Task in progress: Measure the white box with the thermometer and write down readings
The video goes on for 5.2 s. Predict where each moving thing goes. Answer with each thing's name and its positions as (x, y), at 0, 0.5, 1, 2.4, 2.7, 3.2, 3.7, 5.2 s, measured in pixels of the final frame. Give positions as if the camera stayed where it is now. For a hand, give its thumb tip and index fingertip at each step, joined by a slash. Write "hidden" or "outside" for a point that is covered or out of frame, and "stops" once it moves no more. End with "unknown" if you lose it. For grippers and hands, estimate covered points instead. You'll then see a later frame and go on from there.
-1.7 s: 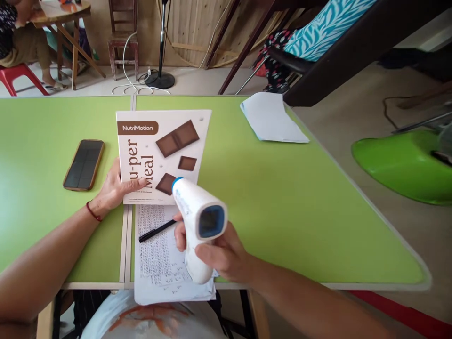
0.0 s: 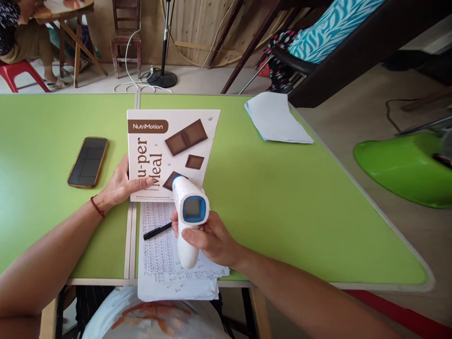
white Su-per Meal box: (171, 154) (169, 153) (172, 151) (161, 136) (164, 135) stops
white and blue infrared thermometer: (189, 213) (189, 211) (193, 210) (198, 175) (198, 179) stops
black pen: (161, 229) (161, 229) (161, 229) (161, 229) (161, 229) (237, 188) (216, 198) (214, 198)
left hand: (157, 181)/(152, 165) (155, 180)/(150, 163) (157, 179)/(147, 157) (147, 169)/(137, 145) (153, 189)/(135, 150) (153, 194)/(140, 157) (155, 195)/(140, 156) (155, 193)/(138, 154)
right hand: (176, 231)/(185, 233) (177, 228)/(185, 227) (180, 227)/(186, 225) (200, 181)/(198, 169) (197, 199)/(188, 199) (193, 198)/(196, 198) (184, 193)/(188, 199) (184, 193)/(188, 199)

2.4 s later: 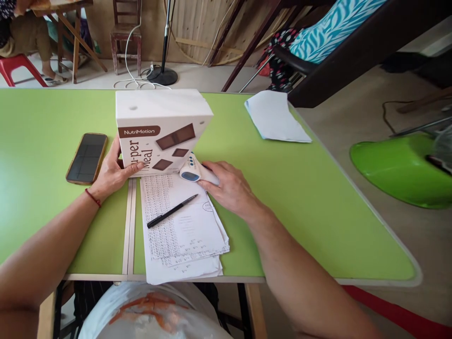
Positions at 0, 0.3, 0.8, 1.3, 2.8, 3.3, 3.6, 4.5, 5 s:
black pen: (172, 211) (172, 211) (238, 184) (215, 195) (213, 195) (214, 194) (213, 194) (216, 193) (216, 196)
left hand: (146, 166)/(136, 141) (152, 186)/(134, 147) (152, 190)/(139, 154) (153, 192)/(139, 152) (154, 190)/(137, 151) stops
right hand: (198, 179)/(197, 166) (196, 196)/(187, 196) (192, 195)/(195, 195) (183, 189)/(187, 196) (183, 190)/(187, 196) (185, 189)/(188, 195) (184, 190)/(188, 195) (186, 188)/(190, 195) (187, 189)/(191, 196)

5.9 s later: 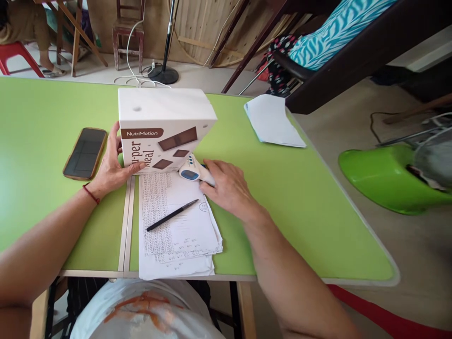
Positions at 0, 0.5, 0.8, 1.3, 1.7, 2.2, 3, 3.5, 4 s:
white Su-per Meal box: (163, 130) (165, 131) (171, 146) (173, 146) (173, 146) (173, 146) (164, 125) (157, 128) (162, 128)
white and blue infrared thermometer: (196, 170) (242, 191) (188, 206) (187, 201) (188, 202) (188, 201) (194, 184) (200, 171) (207, 177)
left hand: (147, 168)/(125, 119) (147, 168)/(125, 123) (151, 172)/(134, 131) (154, 177)/(140, 138) (153, 179)/(143, 141) (153, 178)/(142, 137) (149, 168)/(134, 137) (143, 165)/(129, 129) (147, 174)/(136, 141)
right hand: (202, 179)/(200, 163) (203, 214)/(207, 208) (177, 225)/(185, 225) (174, 220)/(183, 221) (174, 220)/(183, 222) (173, 220)/(180, 218) (186, 208)/(188, 197) (201, 185)/(199, 172) (199, 190)/(191, 187)

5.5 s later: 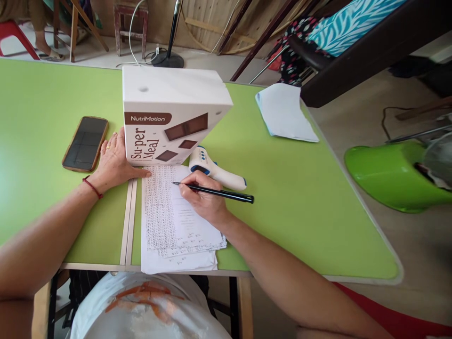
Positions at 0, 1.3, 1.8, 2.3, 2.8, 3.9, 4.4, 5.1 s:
white and blue infrared thermometer: (213, 170) (213, 170) (213, 170) (213, 170) (213, 170) (213, 170) (204, 163) (220, 192)
black pen: (214, 192) (217, 191) (217, 191) (219, 189) (221, 189) (168, 211) stops
left hand: (149, 175)/(133, 135) (149, 176)/(133, 135) (149, 176)/(133, 132) (148, 175)/(133, 133) (148, 175)/(133, 134) (147, 172)/(134, 132) (153, 159)/(136, 115) (149, 154)/(135, 121)
right hand: (181, 184)/(185, 190) (182, 185)/(187, 190) (183, 184)/(188, 190) (185, 184)/(189, 189) (186, 183)/(190, 189) (191, 198)/(183, 203) (208, 177)/(210, 155) (195, 221)/(203, 210)

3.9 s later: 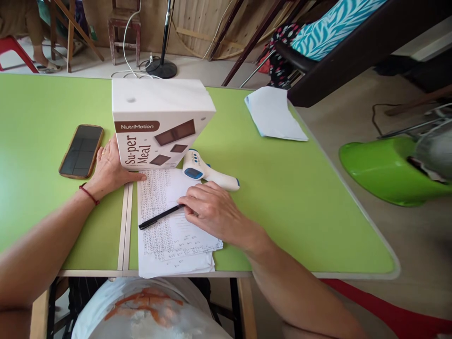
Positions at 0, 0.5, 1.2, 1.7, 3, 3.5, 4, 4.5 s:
white Su-per Meal box: (160, 122) (159, 124) (165, 130) (169, 140) (170, 139) (161, 121) stops
white and blue infrared thermometer: (206, 171) (199, 167) (212, 194) (186, 197) (186, 198) (209, 164) (199, 168) (206, 173)
left hand: (144, 177)/(130, 138) (148, 164)/(130, 123) (143, 160)/(130, 129) (148, 168)/(135, 132) (149, 170)/(136, 134) (140, 160)/(111, 112) (137, 161)/(108, 110) (146, 173)/(115, 118)
right hand: (187, 201)/(180, 206) (204, 179)/(205, 158) (191, 224)/(198, 213) (174, 218)/(179, 210) (170, 218)/(175, 206) (199, 189)/(201, 176) (197, 180)/(198, 168) (184, 207)/(182, 209)

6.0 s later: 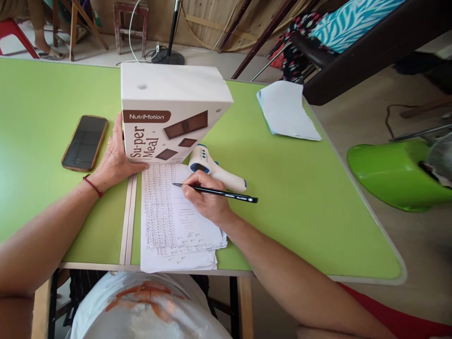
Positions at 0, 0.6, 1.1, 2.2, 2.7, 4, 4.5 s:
white and blue infrared thermometer: (213, 169) (213, 169) (213, 169) (213, 169) (213, 169) (213, 169) (211, 156)
black pen: (215, 192) (216, 192) (217, 192) (220, 191) (221, 190) (167, 206) (168, 201)
left hand: (152, 170)/(133, 117) (152, 170)/(133, 119) (151, 169)/(132, 117) (151, 168)/(132, 119) (151, 169)/(131, 118) (150, 163)/(118, 105) (147, 157)/(117, 104)
right hand: (181, 185)/(187, 191) (185, 185)/(189, 191) (185, 186)/(189, 192) (189, 185)/(192, 189) (189, 184)/(193, 190) (192, 195)/(182, 199) (210, 174)/(214, 153)

